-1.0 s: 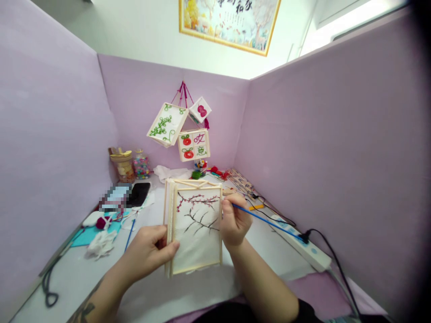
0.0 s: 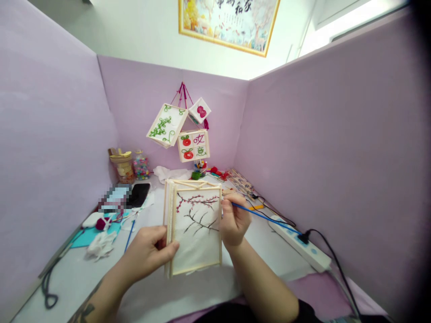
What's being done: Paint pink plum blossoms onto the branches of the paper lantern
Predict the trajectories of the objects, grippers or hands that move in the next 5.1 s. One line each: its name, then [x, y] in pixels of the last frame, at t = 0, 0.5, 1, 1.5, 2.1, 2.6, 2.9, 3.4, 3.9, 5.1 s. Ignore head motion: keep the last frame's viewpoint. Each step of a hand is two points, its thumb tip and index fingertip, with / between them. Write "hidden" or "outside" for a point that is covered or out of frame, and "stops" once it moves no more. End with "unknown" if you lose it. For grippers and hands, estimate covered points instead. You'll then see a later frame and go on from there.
blue paintbrush: [257, 214] [256, 214] [292, 209] [257, 213] [255, 224] [251, 221] stops
right hand: [227, 202]/[223, 202] [226, 201]/[222, 202] [252, 197]/[249, 197] [227, 204]/[227, 203] [224, 210]/[221, 211] stops

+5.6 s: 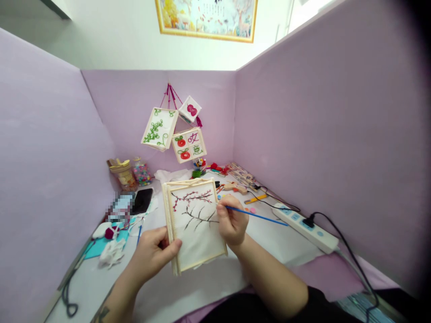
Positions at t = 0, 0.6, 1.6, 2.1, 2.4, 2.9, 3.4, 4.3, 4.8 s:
blue paintbrush: [251, 214] [250, 213] [264, 192] [261, 196] [259, 198] [260, 210] [259, 206] [256, 203] [256, 203]
right hand: [221, 206]/[218, 207] [221, 205]/[218, 207] [241, 187]/[242, 189] unknown

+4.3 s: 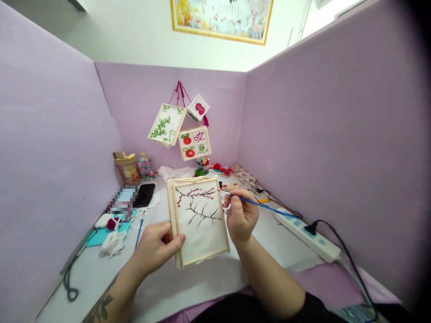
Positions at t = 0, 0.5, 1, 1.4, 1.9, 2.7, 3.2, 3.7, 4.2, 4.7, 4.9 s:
paper lantern with plum branches: [198, 221] [199, 221] [199, 222] [199, 222] [199, 222] [200, 222] [199, 222] [199, 219] [193, 214] stops
blue paintbrush: [260, 205] [260, 204] [258, 207] [257, 206] [259, 208] [259, 208] [260, 209] [284, 196] [227, 192] stops
left hand: [180, 233]/[166, 247] [181, 236]/[167, 249] [181, 235]/[167, 249] [182, 235]/[167, 248] [182, 236]/[167, 249] [182, 235]/[167, 249] [182, 236]/[167, 248] [181, 231]/[166, 246] [178, 226]/[162, 239] stops
right hand: [233, 197]/[231, 195] [232, 198]/[229, 196] [230, 198]/[227, 198] [229, 197]/[225, 197] [232, 199]/[227, 198] [231, 198]/[225, 198] [234, 199]/[228, 199] [253, 189]/[249, 188] [224, 200]/[223, 203] stops

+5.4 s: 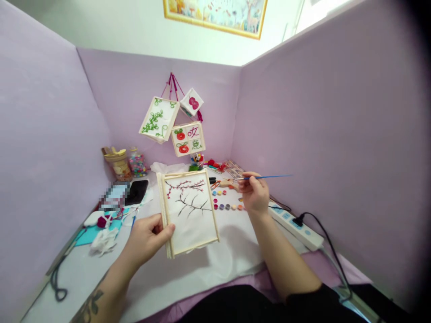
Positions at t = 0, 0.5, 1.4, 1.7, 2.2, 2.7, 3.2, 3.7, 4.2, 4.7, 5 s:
blue paintbrush: [263, 178] [254, 196] [251, 202] [250, 202] [251, 203] [249, 201] stops
right hand: [247, 175]/[239, 175] [223, 189]/[221, 188] [221, 192]/[218, 193] stops

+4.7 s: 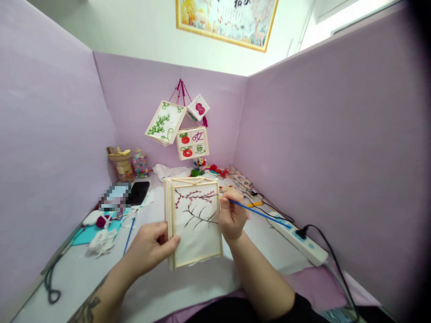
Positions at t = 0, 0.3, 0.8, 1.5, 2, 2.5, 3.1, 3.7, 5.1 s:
paper lantern with plum branches: [195, 223] [195, 222] [195, 223] [195, 223] [195, 223] [194, 223] [190, 215] [192, 214] [171, 192]
blue paintbrush: [254, 211] [253, 209] [260, 209] [256, 201] [255, 199] [254, 199] [306, 185] [246, 233] [245, 195]
left hand: [177, 235]/[161, 248] [176, 235]/[161, 248] [176, 235]/[161, 247] [177, 235]/[161, 248] [176, 236]/[161, 249] [176, 236]/[160, 249] [171, 227]/[156, 240] [171, 226]/[156, 237] [157, 215]/[151, 222]
right hand: [225, 199]/[222, 200] [224, 198]/[221, 199] [227, 200]/[225, 200] [225, 195]/[225, 197] [223, 194]/[224, 197] [223, 194]/[223, 197] [273, 179]/[276, 182] [233, 222]/[230, 212] [239, 193]/[238, 181]

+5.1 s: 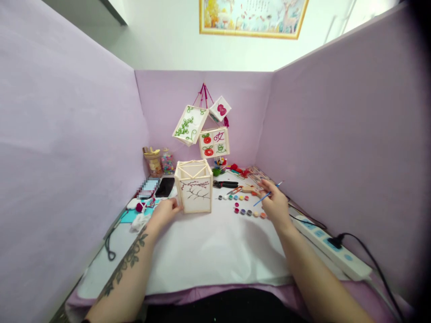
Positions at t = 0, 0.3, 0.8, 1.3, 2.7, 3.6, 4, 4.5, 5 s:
blue paintbrush: [267, 194] [266, 193] [257, 168] [266, 213] [251, 217] [252, 219] [252, 219] [252, 216] [250, 223]
strip of small paint pots: [250, 213] [250, 213] [250, 213] [250, 213] [242, 210] [242, 211] [242, 211] [242, 211] [237, 210]
left hand: [182, 205]/[177, 211] [188, 257]/[204, 269] [300, 288]/[304, 261] [230, 214]/[235, 198] [236, 212]/[239, 218] [241, 220]/[241, 214] [241, 220]/[241, 213] [230, 216]/[241, 215] [226, 211]/[235, 209]
right hand: [261, 191]/[260, 180] [258, 190]/[258, 179] [246, 170]/[245, 160] [258, 217]/[258, 210] [246, 213]/[242, 213] [246, 214]/[244, 216] [246, 214]/[245, 216] [246, 214]/[243, 214] [244, 219]/[235, 211]

